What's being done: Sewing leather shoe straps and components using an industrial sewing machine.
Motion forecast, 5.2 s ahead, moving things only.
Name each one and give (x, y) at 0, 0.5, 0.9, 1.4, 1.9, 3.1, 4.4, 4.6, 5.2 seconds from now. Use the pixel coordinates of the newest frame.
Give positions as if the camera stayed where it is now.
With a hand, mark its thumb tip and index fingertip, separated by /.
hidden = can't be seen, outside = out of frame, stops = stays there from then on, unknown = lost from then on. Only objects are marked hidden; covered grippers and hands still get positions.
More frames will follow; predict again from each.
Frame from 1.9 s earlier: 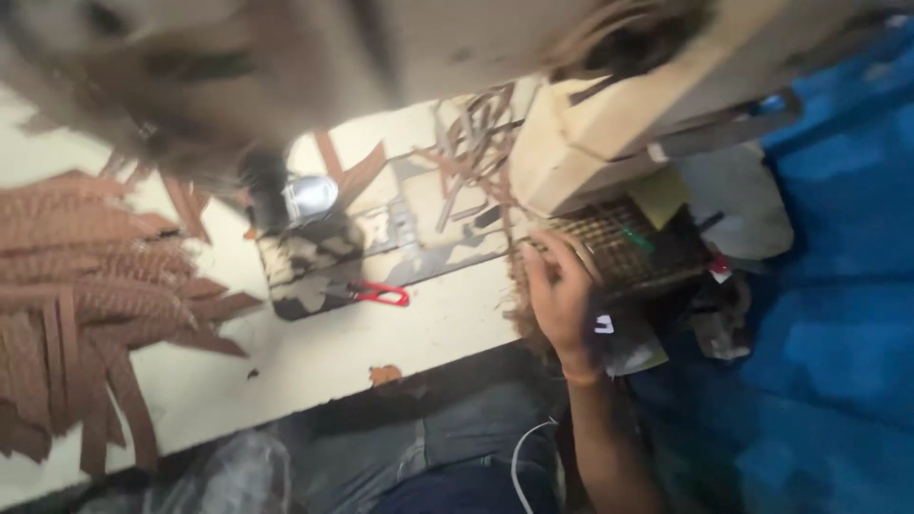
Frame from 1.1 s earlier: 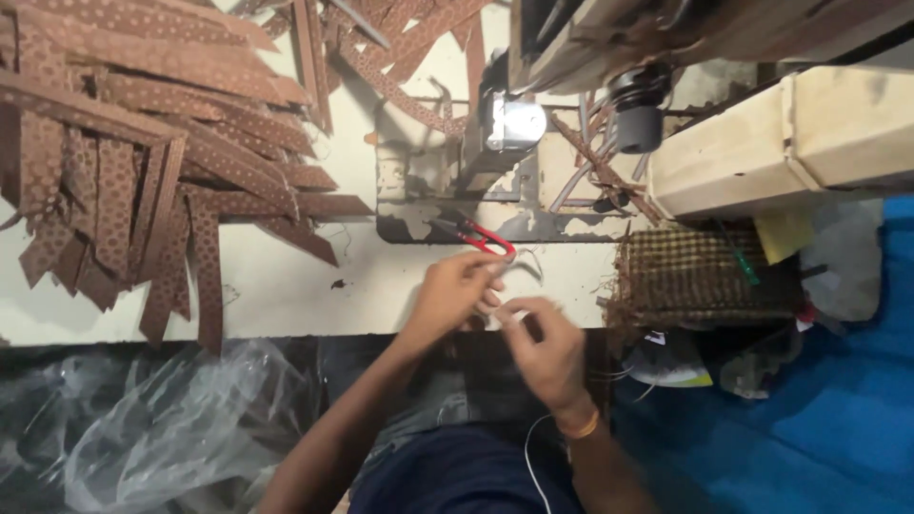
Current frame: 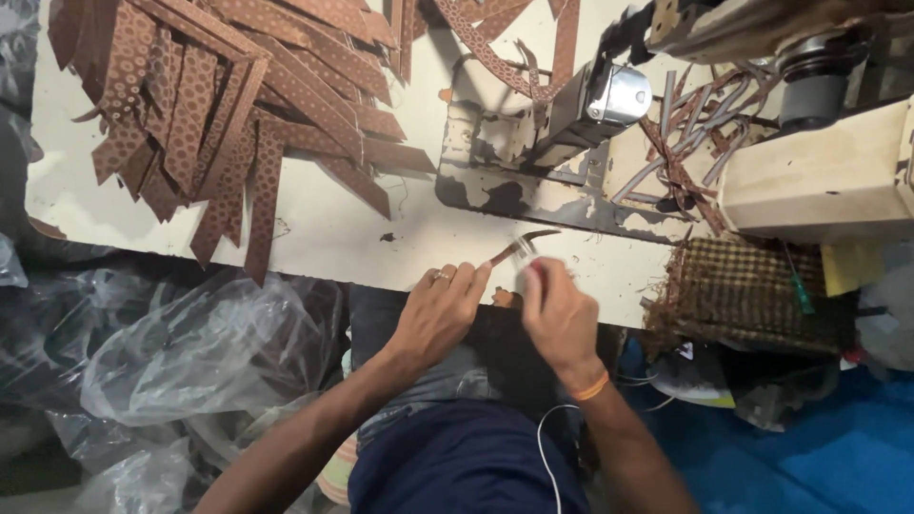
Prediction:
red thread snips: (530, 258) (515, 280) (516, 280) (571, 246) (624, 237) stops
thin brown leather strip: (508, 248) (517, 248) (514, 247) (510, 244) (500, 284) (552, 249) (522, 235) (533, 252) (574, 294)
V-shaped dotted leather strap: (257, 60) (257, 60) (257, 60) (257, 60) (257, 60) (561, 279) (529, 252) (539, 258) (571, 317)
left hand: (467, 297)/(479, 262) (473, 293)/(486, 256) (473, 295)/(485, 258) (466, 294)/(478, 255) (434, 273)/(449, 256) (548, 284)/(560, 270) (516, 256)/(527, 248) (522, 262)/(532, 255) (564, 336)/(577, 312)
right hand: (532, 272)/(539, 266) (538, 278)/(545, 275) (536, 279)/(543, 276) (560, 259)/(566, 255) (504, 299)/(499, 283) (559, 302)/(544, 289) (550, 342)/(539, 332) (542, 322)/(528, 307) (582, 292)/(584, 283)

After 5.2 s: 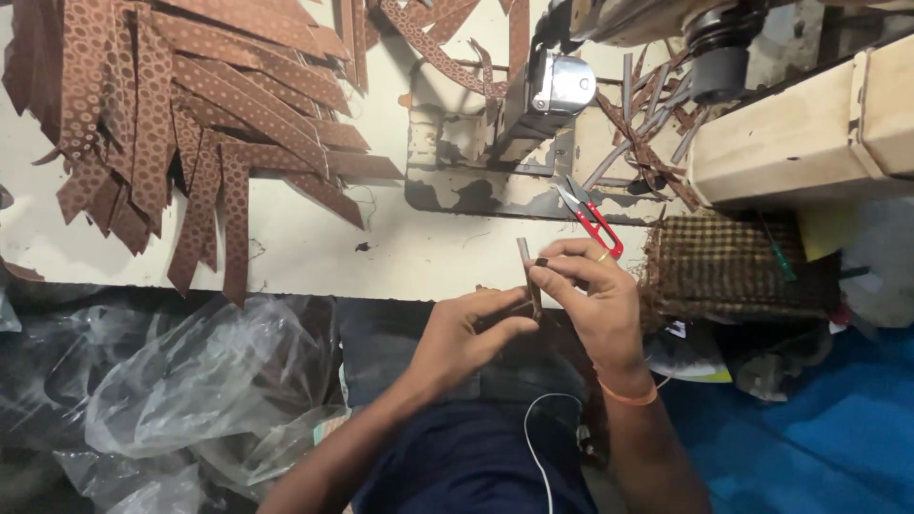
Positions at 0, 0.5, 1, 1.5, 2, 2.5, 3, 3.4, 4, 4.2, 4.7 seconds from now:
thin brown leather strip: (530, 278) (536, 285) (542, 282) (538, 282) (530, 269) (532, 185) (513, 65) (508, 124) (514, 115) (518, 126) (539, 181)
V-shaped dotted leather strap: (528, 303) (525, 316) (534, 316) (531, 316) (529, 308) (538, 185) (524, 98) (536, 78) (543, 69) (545, 71) (539, 86)
left hand: (524, 323)/(534, 296) (523, 328)/(527, 304) (532, 326)/(525, 306) (527, 324)/(520, 304) (516, 314)/(510, 296) (529, 202)/(499, 160) (502, 96)/(484, 70) (516, 93)/(503, 52) (529, 86)/(511, 31) (531, 84)/(516, 30) (521, 123)/(525, 80)
right hand: (538, 276)/(539, 266) (535, 279)/(536, 266) (547, 263)/(555, 253) (542, 261)/(548, 252) (541, 260)/(548, 250) (529, 250)/(544, 186) (518, 126)/(534, 82) (531, 111)/(548, 63) (549, 106)/(562, 54) (551, 114)/(564, 54) (646, 165)/(664, 147)

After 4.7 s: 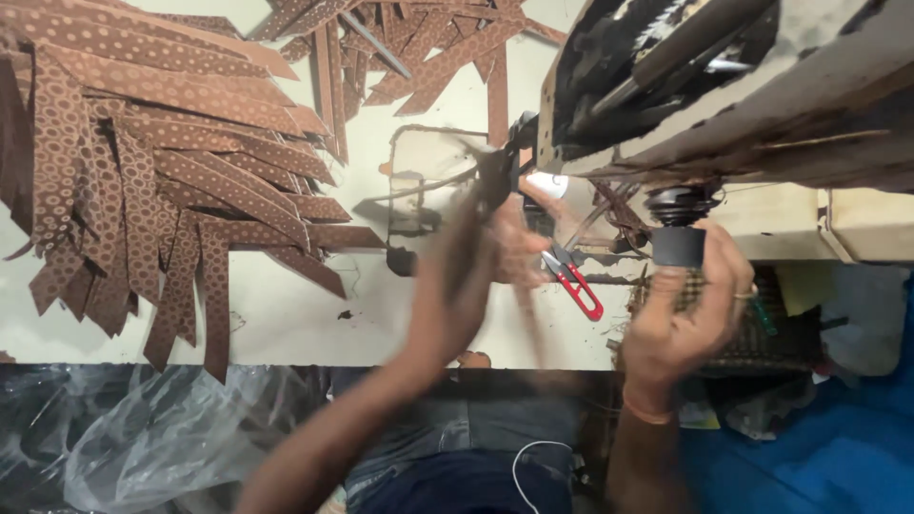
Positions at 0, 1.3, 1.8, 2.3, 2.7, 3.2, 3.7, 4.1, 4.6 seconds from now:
red thread snips: (573, 281) (470, 257) (509, 279) (520, 263) stops
thin brown leather strip: (526, 293) (583, 193) (583, 193) (502, 262) (502, 243) (503, 222) hidden hidden hidden
V-shaped dotted leather strap: (523, 188) (529, 212) (518, 203) (514, 194) (502, 161) (502, 155) (486, 92) (465, 181) (465, 181)
left hand: (506, 230)/(508, 180) (398, 295)/(389, 276) (468, 113)/(409, 38) (505, 227)/(502, 195) (492, 203)/(493, 164) (497, 207)/(495, 161) (488, 112)/(494, 139) (428, 195)/(447, 201) (490, 344)/(513, 319)
right hand: (629, 258)/(646, 244) (499, 277)/(481, 306) (502, 309)/(532, 279) (562, 225)/(545, 182) (552, 222)/(532, 168) (883, 309)/outside unknown

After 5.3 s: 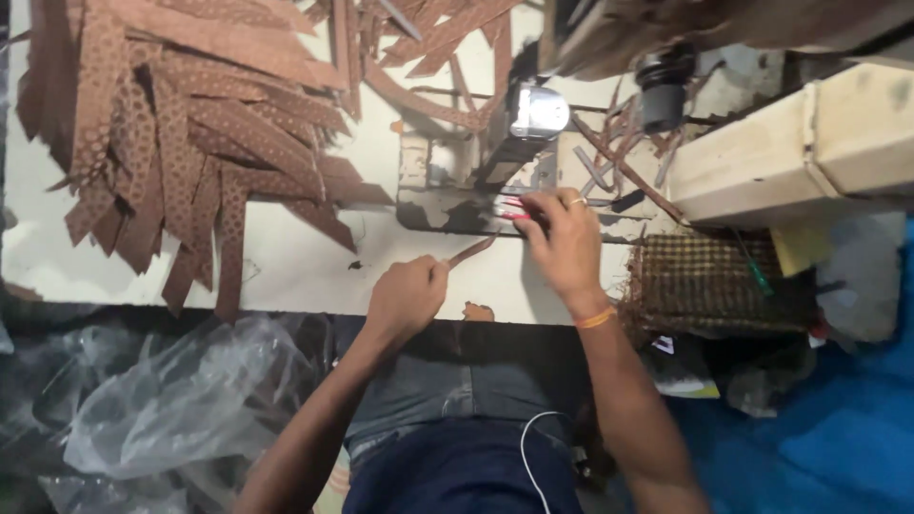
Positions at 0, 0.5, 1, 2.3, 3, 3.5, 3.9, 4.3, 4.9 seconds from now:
red thread snips: (517, 210) (483, 282) (499, 277) (560, 247) stops
thin brown leather strip: (463, 256) (471, 257) (462, 257) (490, 279) (493, 271) (518, 281) (519, 294) (518, 295) (508, 260)
V-shaped dotted leather strap: (237, 178) (237, 178) (237, 178) (247, 212) (508, 298) (515, 313) (517, 321) (515, 322) (505, 293)
left hand: (442, 267)/(440, 284) (452, 268)/(442, 293) (448, 273)/(440, 293) (260, 225)/(225, 222) (489, 294)/(495, 280) (500, 309)/(511, 294) (516, 333)/(518, 313) (513, 331)/(507, 307) (503, 304)/(487, 281)
right hand: (520, 223)/(526, 203) (499, 286)/(506, 286) (488, 291)/(497, 295) (498, 292)/(490, 291) (502, 318)/(492, 298) (524, 307)/(514, 294) (531, 289)/(526, 274) (526, 276)/(528, 262) (532, 289)/(536, 263)

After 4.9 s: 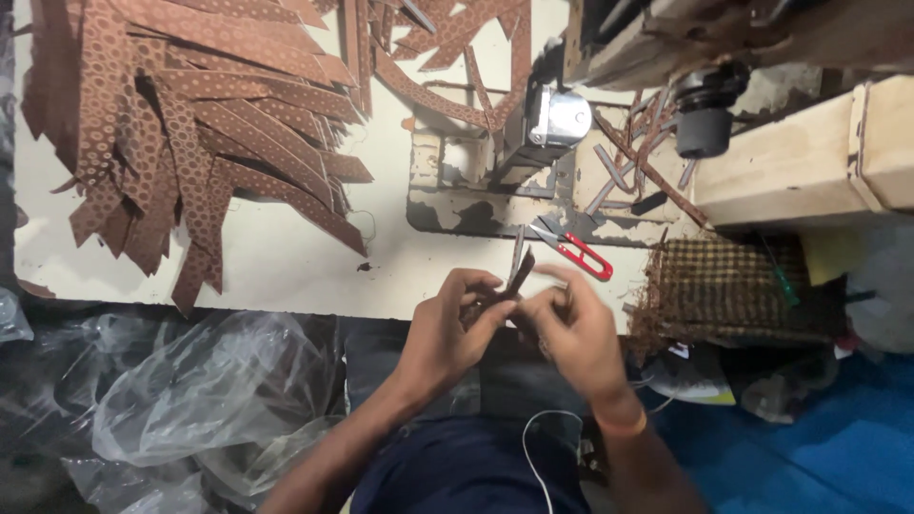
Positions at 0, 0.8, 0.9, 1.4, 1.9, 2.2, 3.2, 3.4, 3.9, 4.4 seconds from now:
red thread snips: (571, 250) (571, 250) (571, 250) (571, 250) (571, 250) (571, 250) (563, 268) (561, 272) (481, 181) (505, 228)
thin brown leather strip: (516, 264) (501, 137) (500, 129) (511, 126) (517, 120) (545, 114) (577, 123) stops
V-shaped dotted leather strap: (511, 296) (538, 101) (535, 95) (544, 85) (549, 82) (546, 83) (522, 131) stops
gray strip offcut: hidden hidden hidden hidden hidden hidden hidden hidden (414, 151) (132, 126)
left hand: (509, 308)/(492, 283) (527, 104)/(506, 93) (524, 98)/(504, 89) (525, 100)/(507, 56) (528, 102)/(518, 45) (518, 125)/(530, 90) (480, 164)/(468, 113) (462, 132)/(458, 105) (412, 207)/(410, 184) (272, 175)/(267, 146)
right hand: (540, 291)/(545, 263) (525, 125)/(537, 80) (523, 119)/(538, 75) (547, 118)/(566, 78) (549, 122)/(567, 82) (623, 155)/(657, 128) (567, 260)/(574, 238) (569, 264)/(565, 253) (492, 193)/(471, 216) (503, 240)/(493, 248)

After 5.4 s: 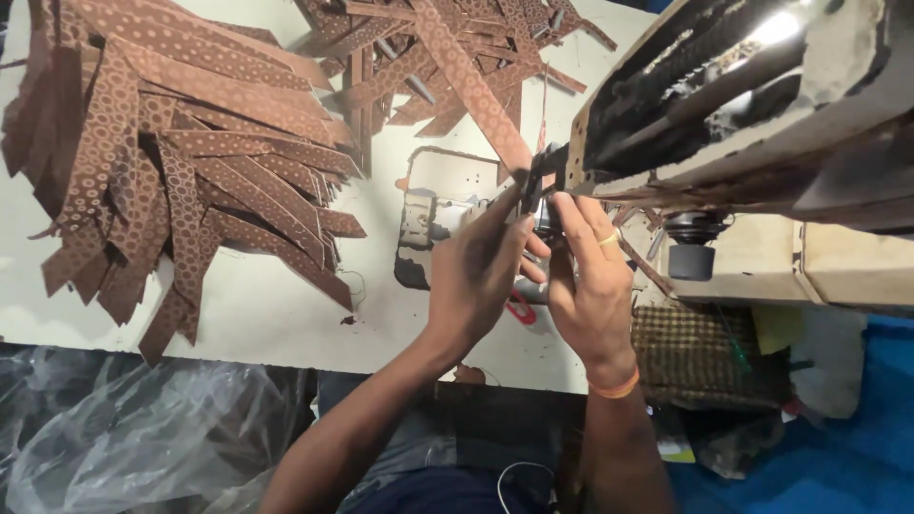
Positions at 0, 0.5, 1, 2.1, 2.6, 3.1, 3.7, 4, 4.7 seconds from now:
red thread snips: (520, 308) (520, 308) (520, 308) (520, 308) (520, 308) (496, 297) (485, 337) (477, 352) (455, 359)
V-shaped dotted leather strap: (528, 174) (536, 162) (493, 106) (484, 199) stops
thin brown leather strip: hidden hidden hidden (501, 383) (463, 364) (444, 350) (464, 323) (453, 333) (451, 329)
left hand: (524, 225)/(523, 178) (533, 214)/(531, 171) (497, 104)/(501, 126) (496, 388)/(498, 359) (460, 390)/(464, 352) (432, 366)/(438, 363) (443, 332)/(429, 347) (429, 347)/(413, 364) (428, 347)/(416, 361)

